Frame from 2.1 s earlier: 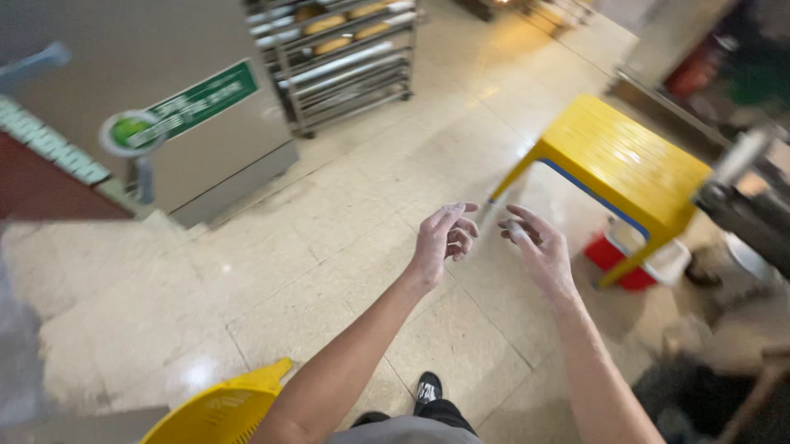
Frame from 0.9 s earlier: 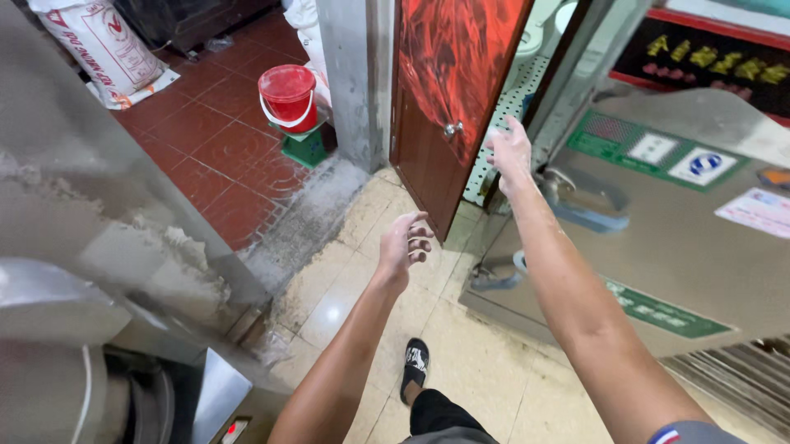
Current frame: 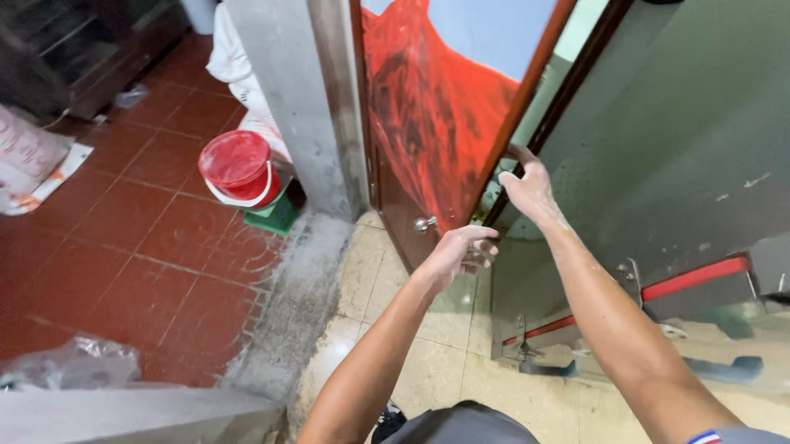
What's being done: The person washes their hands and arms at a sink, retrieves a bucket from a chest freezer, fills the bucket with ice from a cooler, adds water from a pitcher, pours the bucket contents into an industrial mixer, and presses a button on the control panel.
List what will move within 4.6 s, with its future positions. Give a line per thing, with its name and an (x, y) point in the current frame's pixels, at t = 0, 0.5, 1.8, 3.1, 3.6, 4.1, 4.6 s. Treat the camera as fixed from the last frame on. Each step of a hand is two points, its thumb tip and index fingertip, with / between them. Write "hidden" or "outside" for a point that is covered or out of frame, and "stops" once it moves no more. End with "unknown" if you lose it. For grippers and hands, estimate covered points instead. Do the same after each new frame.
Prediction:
brown door with red-covered glass panel: (444, 117) outside stops
left hand: (481, 230)/(492, 233) (420, 156)/(435, 162) outside outside/(582, 4) (581, 28)/(579, 50) (587, 64)/(588, 73) (589, 44)/(589, 60)
right hand: (505, 172)/(512, 141) (501, 151)/(519, 127) (517, 3)/outside (651, 2)/(632, 7) (591, 42)/(587, 41) (590, 50)/(587, 60) (579, 50)/(584, 59)

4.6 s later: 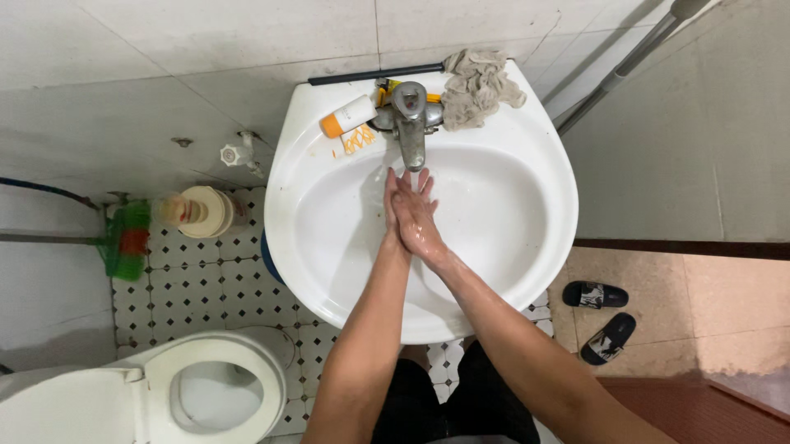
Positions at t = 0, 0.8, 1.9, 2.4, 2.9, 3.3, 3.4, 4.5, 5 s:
left hand: (392, 179)/(413, 171) (482, 244)/(499, 251) (424, 166)/(413, 168) (403, 197)/(423, 201) (556, 284)/(504, 282) (398, 169)/(416, 181) (398, 166)/(413, 175) (387, 146)/(376, 123) (417, 186)/(422, 135)
right hand: (407, 197)/(405, 181) (385, 192)/(386, 200) (364, 336)/(337, 340) (390, 178)/(392, 187) (385, 196)/(396, 190) (389, 179)/(401, 169) (390, 181)/(404, 169) (394, 181)/(399, 192) (443, 208)/(441, 208)

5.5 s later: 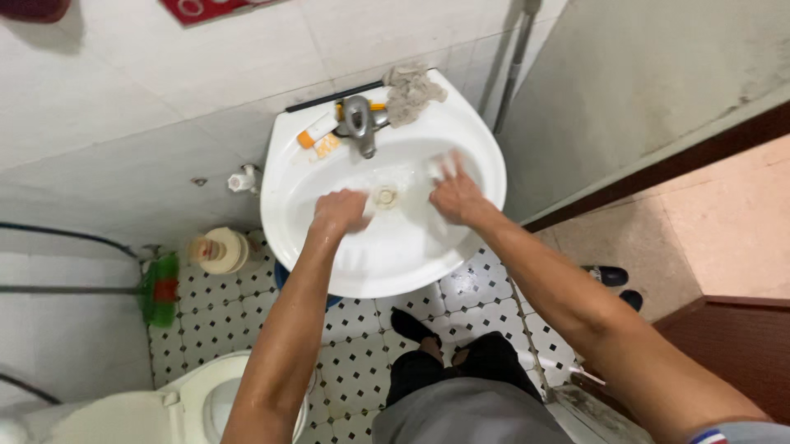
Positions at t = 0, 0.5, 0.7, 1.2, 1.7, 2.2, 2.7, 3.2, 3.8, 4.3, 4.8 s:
left hand: (368, 217)/(363, 204) (619, 203)/(613, 186) (734, 186)/(719, 211) outside outside outside outside outside outside outside outside
right hand: (437, 207)/(431, 202) (602, 200)/(583, 199) outside outside outside outside outside outside outside outside outside

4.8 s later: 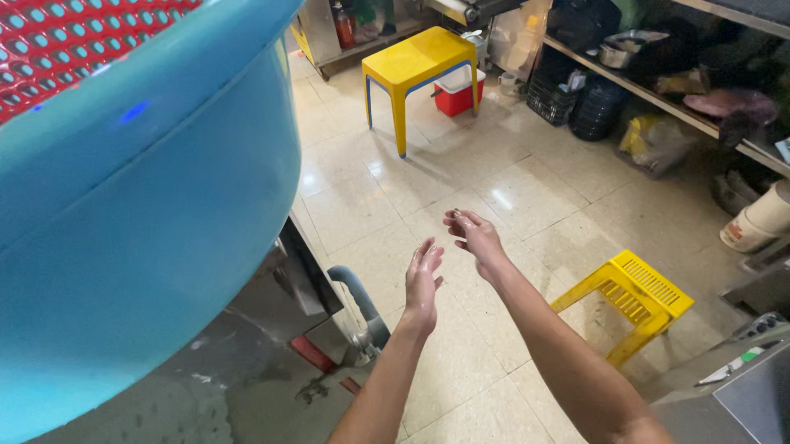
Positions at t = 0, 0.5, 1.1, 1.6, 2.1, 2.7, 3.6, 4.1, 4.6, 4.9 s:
left hand: (432, 253)/(432, 240) (469, 234)/(469, 234) (559, 162)/(546, 169) (551, 80)/(531, 90) (422, 37)/(411, 44) outside outside (111, 20)/(102, 24) (11, 59)/outside outside
right hand: (461, 216)/(448, 217) (493, 228)/(493, 218) (521, 185)/(524, 153) (514, 129)/(513, 105) (405, 81)/(398, 64) (326, 36)/(318, 23) (210, 23)/(211, 23) (108, 11)/(114, 14) (10, 39)/(13, 40) outside

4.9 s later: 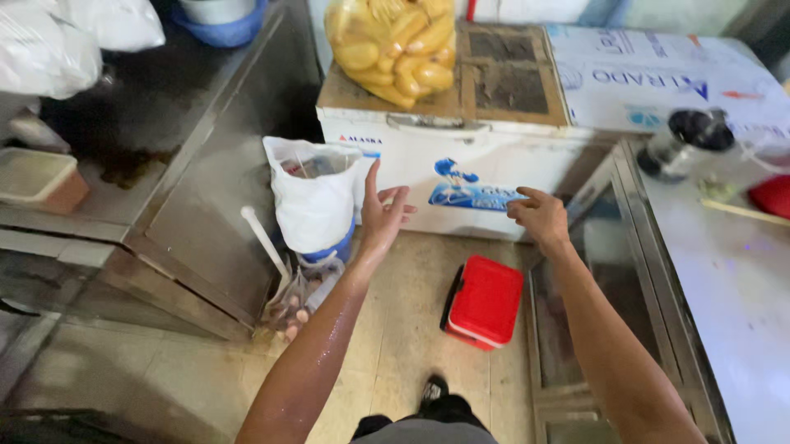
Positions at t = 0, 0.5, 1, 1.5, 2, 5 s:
yellow plastic bag of bread rolls: (393, 47) (393, 47) (402, 68) (476, 54) hidden (651, 77)
left hand: (405, 195)/(377, 168) (390, 75)/(390, 77) (359, 2)/outside outside (562, 10)/(561, 19) outside
right hand: (511, 206)/(519, 195) (420, 40)/(414, 53) outside outside unknown

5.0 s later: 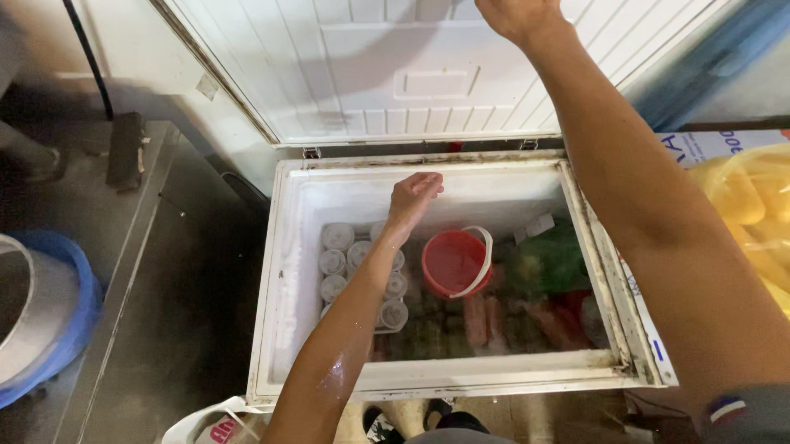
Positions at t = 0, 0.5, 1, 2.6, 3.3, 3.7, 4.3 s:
cardboard-covered chest freezer lid: hidden hidden (402, 82) hidden (431, 287) (432, 280) (434, 288)
left hand: (440, 178)/(441, 178) (439, 189)/(442, 188) (445, 197)/(444, 183) (319, 254)/(327, 240) (416, 428)/(419, 403) (417, 434)/(424, 401) (434, 440)/(429, 389)

